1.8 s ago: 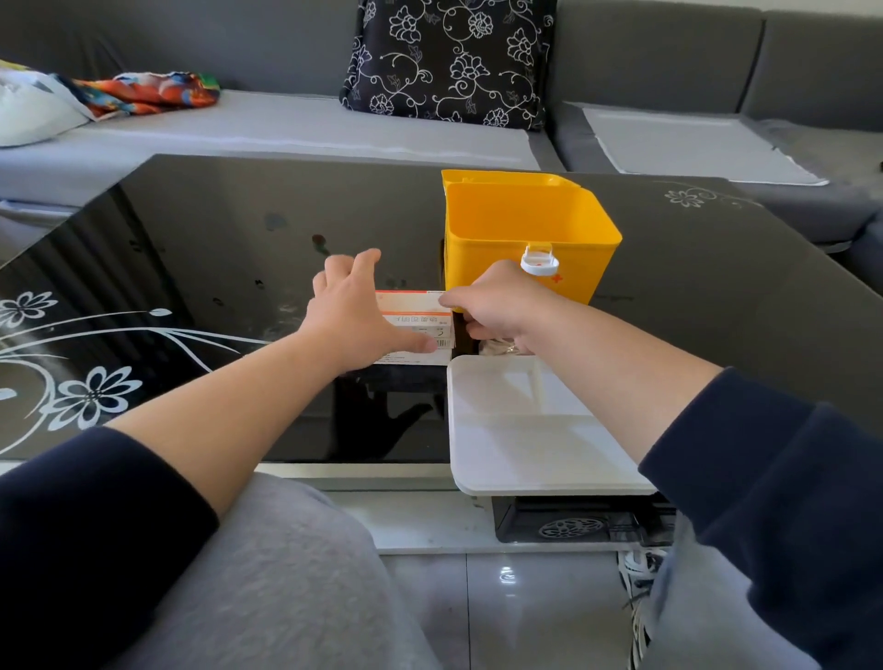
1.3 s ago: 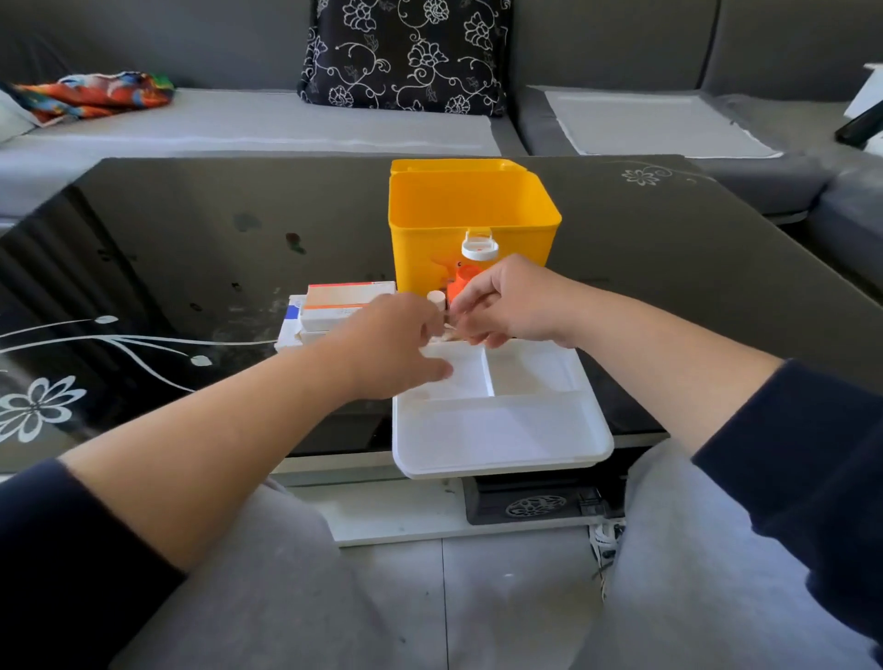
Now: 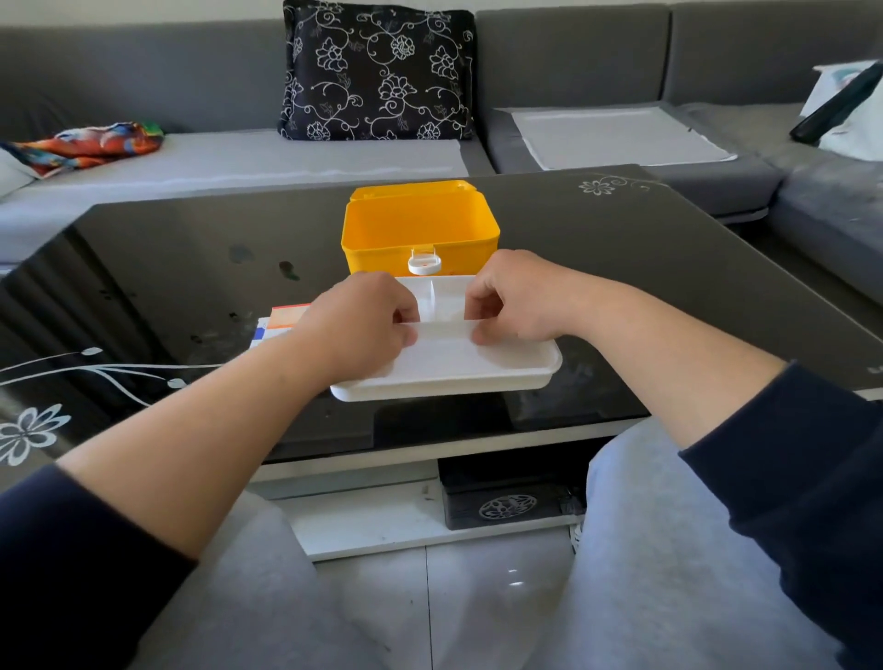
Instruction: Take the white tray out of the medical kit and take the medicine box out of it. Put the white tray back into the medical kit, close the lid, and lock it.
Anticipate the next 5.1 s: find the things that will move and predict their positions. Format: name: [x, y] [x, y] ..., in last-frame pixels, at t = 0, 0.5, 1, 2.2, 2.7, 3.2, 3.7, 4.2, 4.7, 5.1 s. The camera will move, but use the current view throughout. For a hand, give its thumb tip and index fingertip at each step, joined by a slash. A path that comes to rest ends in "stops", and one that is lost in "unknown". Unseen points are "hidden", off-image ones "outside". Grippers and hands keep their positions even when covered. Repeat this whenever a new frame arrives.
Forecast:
white divided tray: [444, 338] [414, 209] [416, 210] [418, 220] stops
left hand: [412, 329]/[412, 338] [357, 197]/[382, 210] [374, 196]/[388, 195] [385, 214]/[391, 207] [354, 197]/[350, 196] [353, 205]/[355, 212] [352, 206]/[353, 201] [350, 207]/[349, 189] [346, 200]/[355, 173] [318, 153]/[350, 172]
right hand: [472, 336]/[468, 330] [457, 193]/[435, 194] [451, 201]/[433, 200] [454, 223]/[439, 218] [456, 195]/[454, 176] [474, 191]/[464, 208] [476, 200]/[465, 205] [474, 191]/[462, 179] [477, 158]/[469, 157] [497, 137]/[460, 163]

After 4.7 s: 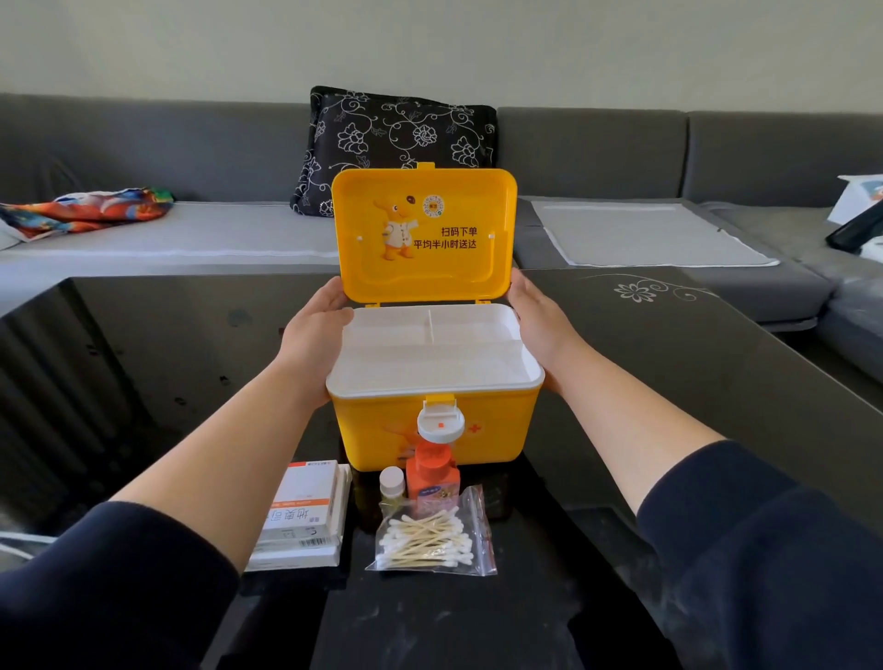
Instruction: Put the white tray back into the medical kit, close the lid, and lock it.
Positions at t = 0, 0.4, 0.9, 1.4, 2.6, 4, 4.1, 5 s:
left hand: [345, 310]/[359, 279] [312, 259]/[353, 279] [311, 270]/[357, 285] [335, 318]/[368, 314] [350, 338]/[364, 308] [438, 430]/[426, 352] [439, 430]/[427, 353] [436, 405]/[428, 352]
right hand: [516, 271]/[502, 264] [544, 251]/[493, 273] [541, 258]/[485, 277] [531, 299]/[495, 327] [541, 316]/[531, 299] [450, 413]/[460, 353] [450, 411]/[460, 352] [444, 409]/[459, 353]

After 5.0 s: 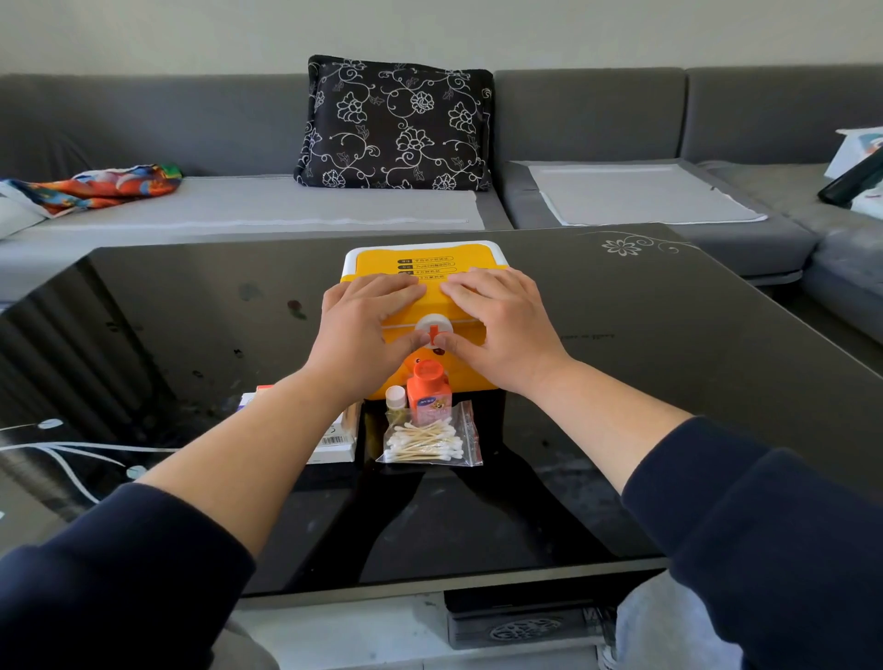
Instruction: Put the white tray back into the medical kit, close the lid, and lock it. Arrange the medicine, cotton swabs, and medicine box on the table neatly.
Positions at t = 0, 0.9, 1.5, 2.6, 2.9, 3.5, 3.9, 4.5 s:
yellow medical kit with hinged lid: [429, 318] [427, 316] [429, 318] [427, 284] [423, 278] [414, 271] stops
left hand: [429, 329]/[422, 287] [427, 340]/[391, 267] [405, 354]/[352, 314] [390, 302]/[365, 290] [385, 295]/[364, 285] [381, 295]/[369, 278] [364, 321]/[343, 301] [414, 409]/[416, 385]
right hand: [435, 332]/[448, 288] [443, 340]/[470, 270] [462, 358]/[491, 307] [480, 308]/[491, 295] [477, 318]/[478, 291] [471, 322]/[467, 280] [502, 333]/[505, 292] [427, 414]/[425, 390]

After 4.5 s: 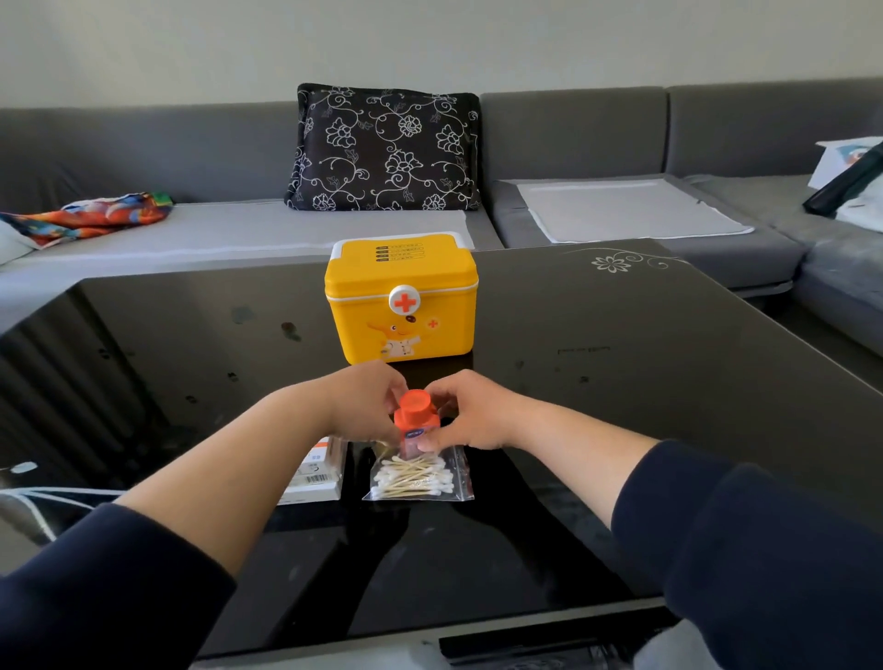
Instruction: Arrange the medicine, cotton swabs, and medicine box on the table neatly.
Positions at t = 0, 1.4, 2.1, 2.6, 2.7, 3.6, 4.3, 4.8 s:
orange medicine bottle: [417, 421] [439, 353] [442, 365] [440, 350] [441, 350] stops
small white-capped bottle: hidden [407, 370] [443, 346] [475, 349] stops
clear bag of cotton swabs: [418, 475] [418, 475] [418, 475] [418, 475] [418, 475] [418, 475] [425, 464] [471, 393]
left hand: [402, 441]/[404, 416] [412, 364]/[412, 344] [446, 344]/[441, 324] [429, 359]/[422, 341] [433, 361]/[430, 344] [429, 373]/[428, 339] [435, 429]/[426, 414] [428, 387]/[427, 379]
right hand: [416, 447]/[413, 421] [445, 362]/[461, 331] [441, 363]/[451, 351] [470, 357]/[472, 349] [468, 358]/[471, 353] [487, 366]/[491, 349] [445, 428]/[457, 429] [494, 362]/[500, 376]

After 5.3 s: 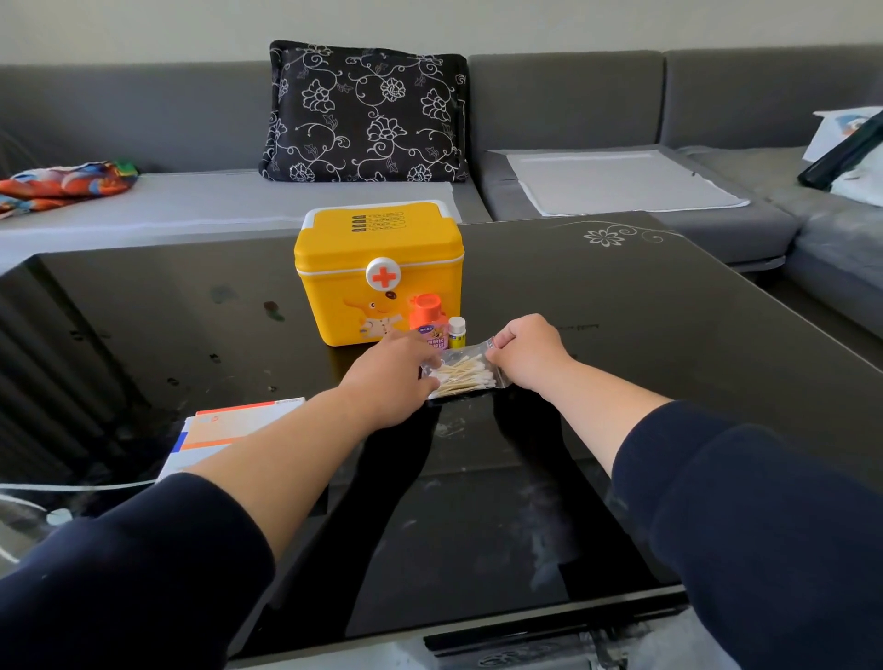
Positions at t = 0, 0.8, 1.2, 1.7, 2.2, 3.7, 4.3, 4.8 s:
stack of white medicine boxes: [232, 426] [232, 426] [232, 426] [232, 426] [255, 432] [301, 368] [304, 367] [310, 363]
left hand: [439, 377]/[438, 361] [432, 367]/[428, 355] [342, 343]/[339, 338] [209, 524]/[260, 378] [258, 465]/[282, 363] [289, 400]/[283, 360] [293, 391]/[292, 355] [295, 387]/[292, 354]
right hand: [491, 353]/[493, 355] [481, 342]/[491, 329] [391, 357]/[395, 355] [272, 514]/[292, 382] [324, 470]/[329, 357] [360, 386]/[360, 354] [358, 395]/[360, 356] [361, 384]/[363, 350]

